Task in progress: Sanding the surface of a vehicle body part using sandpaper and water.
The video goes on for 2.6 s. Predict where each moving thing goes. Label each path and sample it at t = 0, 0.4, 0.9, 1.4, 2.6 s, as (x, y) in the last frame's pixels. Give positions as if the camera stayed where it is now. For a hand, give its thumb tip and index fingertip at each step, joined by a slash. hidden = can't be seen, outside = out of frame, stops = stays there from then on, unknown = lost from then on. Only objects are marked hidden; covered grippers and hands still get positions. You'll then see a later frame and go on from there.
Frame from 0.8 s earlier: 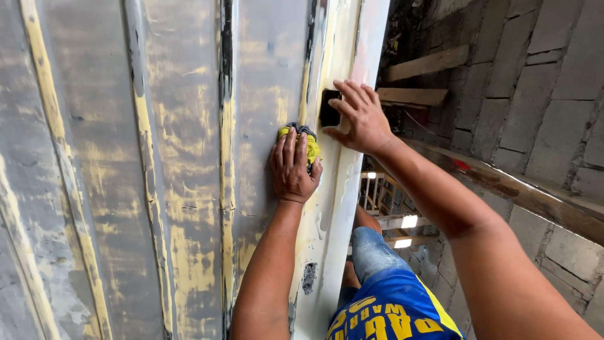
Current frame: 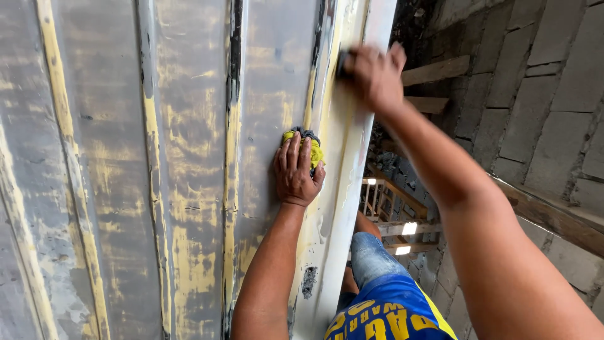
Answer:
black sandpaper block: (346, 64) (337, 133) (332, 144) (342, 98) (325, 196)
yellow and gray rag: (302, 145) (301, 144) (302, 147) (302, 146) (298, 186)
left hand: (319, 161)/(306, 137) (320, 162)/(307, 138) (319, 161)/(306, 138) (320, 161)/(306, 138) (314, 198)/(300, 176)
right hand: (339, 91)/(342, 77) (336, 149)/(338, 130) (330, 149)/(331, 131) (339, 115)/(342, 96) (327, 203)/(325, 188)

